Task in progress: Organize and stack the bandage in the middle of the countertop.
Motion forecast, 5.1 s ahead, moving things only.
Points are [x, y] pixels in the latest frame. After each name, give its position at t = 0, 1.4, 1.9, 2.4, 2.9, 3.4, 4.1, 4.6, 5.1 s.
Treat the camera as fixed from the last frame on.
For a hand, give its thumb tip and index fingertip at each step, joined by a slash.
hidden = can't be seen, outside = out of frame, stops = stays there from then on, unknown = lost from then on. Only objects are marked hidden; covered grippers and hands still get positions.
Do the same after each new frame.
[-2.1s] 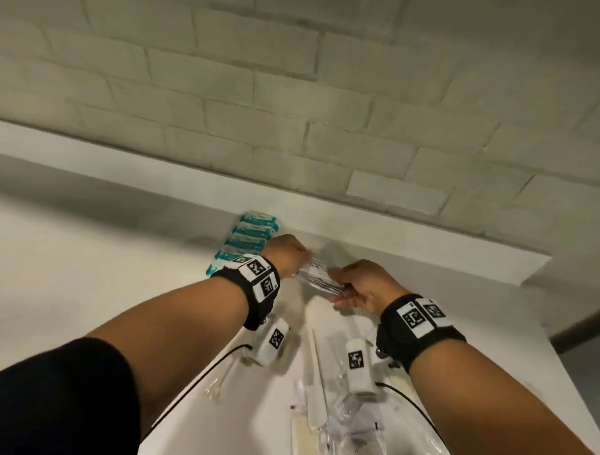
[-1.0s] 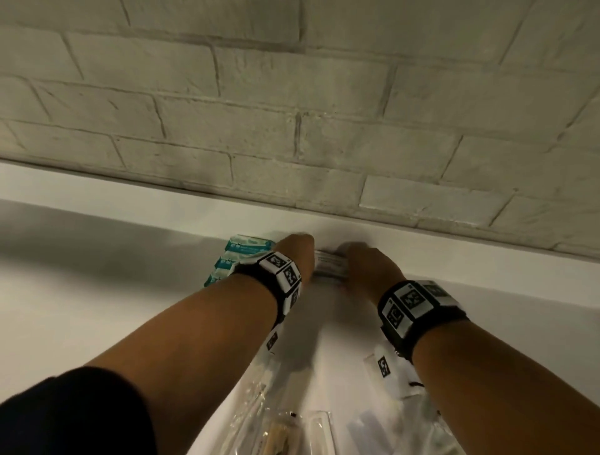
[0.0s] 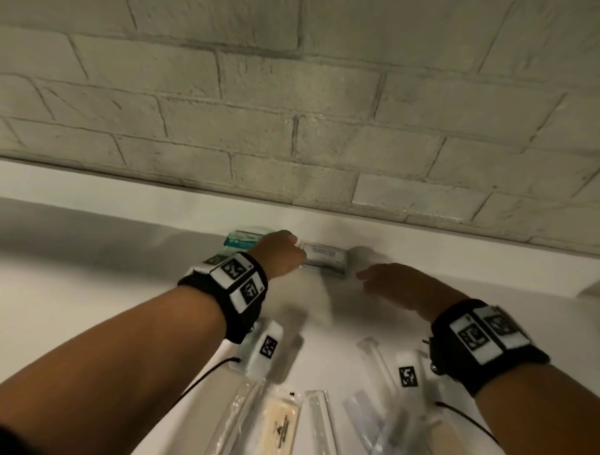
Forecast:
long wrapped white cotton stick: hidden outside outside outside [492, 446] outside stops
left hand: [301, 254]/[295, 243] outside outside outside outside outside outside outside outside
right hand: [365, 288]/[359, 275] outside outside [379, 414]/[384, 400] outside/[364, 418] [388, 452]/[401, 448] outside outside outside

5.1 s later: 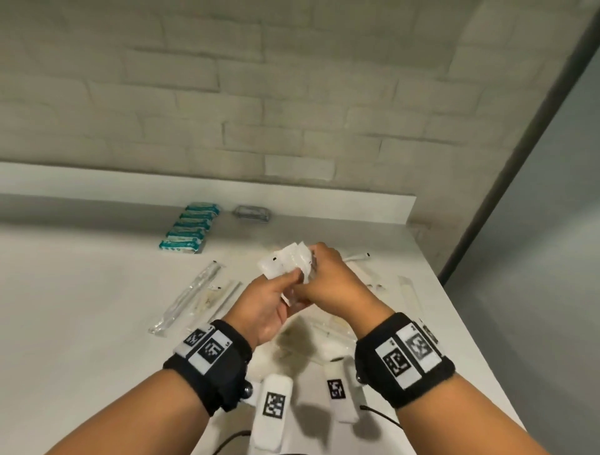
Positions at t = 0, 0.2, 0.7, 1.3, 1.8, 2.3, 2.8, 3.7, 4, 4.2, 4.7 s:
bunch of white bandage packets: [287, 263] [270, 253] [245, 232] [216, 227] [241, 226] [248, 231] [286, 232] [279, 232] [302, 224] [278, 234] [305, 239]
left hand: [301, 269]/[314, 264] [285, 264]/[295, 248] [252, 233]/[258, 227] [230, 243]/[234, 230] [244, 244]/[245, 237] [267, 240]/[273, 237] [290, 244]/[294, 229] [286, 242]/[293, 228] [286, 230]/[297, 230] [282, 233]/[285, 221] [280, 226]/[287, 228]
right hand: [287, 286]/[299, 254] [278, 267]/[278, 241] [256, 239]/[261, 232] [263, 238]/[255, 230] [277, 236]/[286, 235] [306, 237]/[303, 230] [298, 233]/[300, 234] [322, 214]/[323, 208] [301, 225]/[298, 216] [306, 250]/[289, 243] [299, 235]/[304, 220]

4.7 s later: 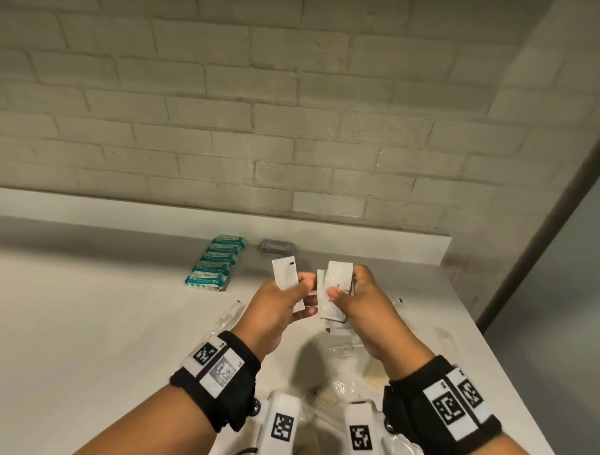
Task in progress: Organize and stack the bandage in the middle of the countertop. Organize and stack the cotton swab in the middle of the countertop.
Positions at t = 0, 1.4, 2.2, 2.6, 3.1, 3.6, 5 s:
bunch of white bandage packets: [336, 291] [301, 298] [266, 276] [278, 293] [272, 280] [278, 263] [276, 265]
left hand: [310, 276]/[317, 278] [316, 300]/[326, 300] [280, 256]/[283, 255] [272, 275]/[271, 277] [263, 285]/[271, 267] [272, 273]/[270, 267] [251, 368]/[235, 330]
right hand: [330, 286]/[335, 269] [294, 336]/[284, 238] [281, 284]/[281, 279] [283, 297]/[286, 302] [271, 278]/[277, 286] [275, 275]/[280, 268] [317, 400]/[304, 380]

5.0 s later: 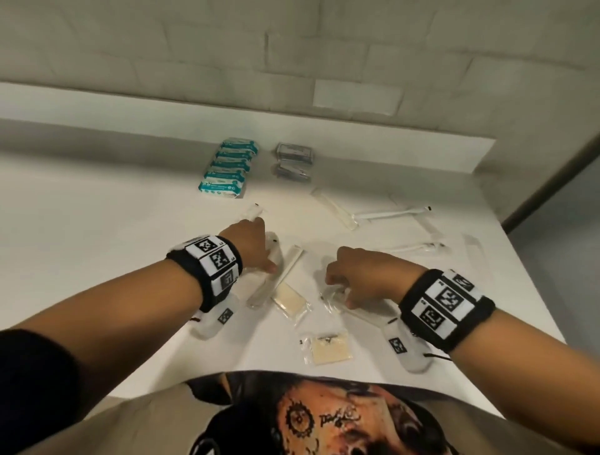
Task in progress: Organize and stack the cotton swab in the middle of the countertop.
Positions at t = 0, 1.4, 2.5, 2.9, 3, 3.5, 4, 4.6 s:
bunch of clear cotton swab packets: hidden [314, 284] [378, 208] [377, 212] [356, 219] [296, 219] [177, 244] [124, 230]
clear cotton swab packet: [328, 348] [339, 338] hidden hidden [436, 206] [343, 237] [251, 241] [204, 318]
left hand: [278, 270]/[258, 235] [308, 296]/[300, 278] [354, 179]/[391, 190] [395, 212]/[390, 199] [381, 200]/[381, 199] [323, 235]/[314, 207] [196, 238]/[200, 219] [137, 225]/[151, 214]
right hand: [345, 297]/[331, 280] [351, 359]/[343, 328] [380, 217]/[382, 191] [406, 216]/[423, 215] [417, 208]/[440, 209] [340, 215]/[341, 206] [270, 211]/[269, 217] [162, 228]/[161, 225]

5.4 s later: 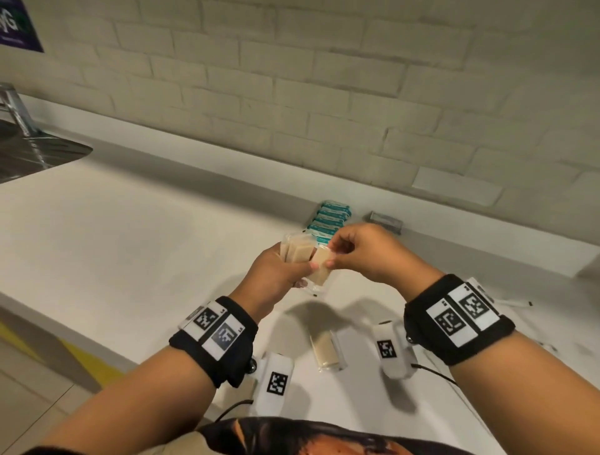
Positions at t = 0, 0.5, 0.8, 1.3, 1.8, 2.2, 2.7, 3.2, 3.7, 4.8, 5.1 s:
bunch of clear cotton swab packets: [298, 250] [273, 266] [272, 271] [280, 269] [272, 272] [267, 286] [273, 267] [277, 261] [282, 263] [293, 264] [301, 280]
clear cotton swab packet: [320, 266] [333, 322] [326, 346] [326, 346] [326, 346] hidden hidden hidden hidden hidden hidden
clear cotton swab packet: hidden hidden hidden hidden [296, 283] [326, 316] [318, 328] stops
left hand: [315, 265]/[314, 249] [283, 265]/[288, 254] [286, 275]/[288, 266] [295, 271]/[302, 261] [294, 281]/[293, 269] [271, 283]/[278, 266] [283, 266]/[291, 259] [289, 260]/[290, 248] [301, 267]/[299, 253] [287, 261]/[285, 256] [299, 276]/[294, 270]
right hand: [325, 265]/[328, 255] [330, 294]/[332, 298] [313, 297]/[311, 290] [302, 272]/[312, 276] [302, 262]/[303, 260] [325, 285]/[325, 293] [297, 271]/[303, 274] [305, 251]/[305, 243] [301, 256]/[305, 254] [299, 275]/[308, 275] [299, 258]/[302, 260]

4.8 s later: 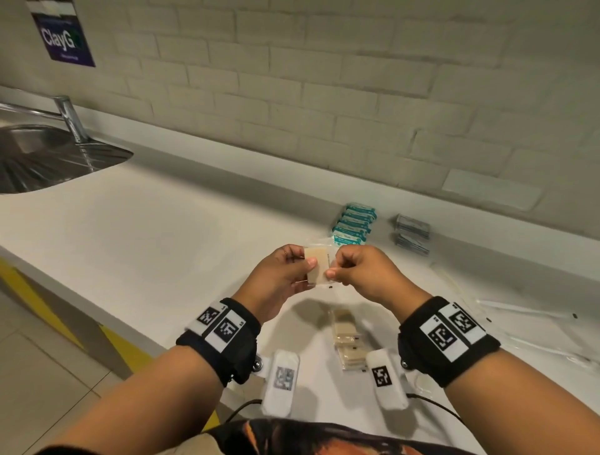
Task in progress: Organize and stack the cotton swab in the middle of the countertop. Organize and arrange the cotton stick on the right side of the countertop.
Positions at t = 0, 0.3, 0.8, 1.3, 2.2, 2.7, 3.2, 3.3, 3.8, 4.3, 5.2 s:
bunch of clear cotton swab packets: [319, 265] [327, 280] [343, 329] [349, 326] [353, 308] [355, 309] [356, 305] [355, 305] [403, 254] [404, 255] [416, 259]
wrapped white comb: hidden hidden [454, 286] [454, 286] [454, 286] [454, 286] [454, 286] [454, 286] [454, 286] [454, 286] [441, 325]
left hand: [313, 261]/[311, 255] [324, 276]/[320, 270] [341, 326]/[334, 336] [343, 329]/[346, 335] [355, 320]/[341, 277] [358, 322]/[354, 276] [353, 320]/[353, 287] [356, 318]/[357, 288] [393, 267]/[394, 259] [394, 262]/[397, 269] [443, 302]/[436, 304]
right hand: [325, 275]/[334, 275] [325, 258]/[328, 261] [346, 294]/[363, 296] [350, 337]/[358, 340] [364, 325]/[360, 305] [355, 324]/[357, 304] [356, 317]/[357, 300] [360, 317]/[354, 304] [398, 263]/[396, 262] [403, 264]/[406, 267] [486, 350]/[456, 333]

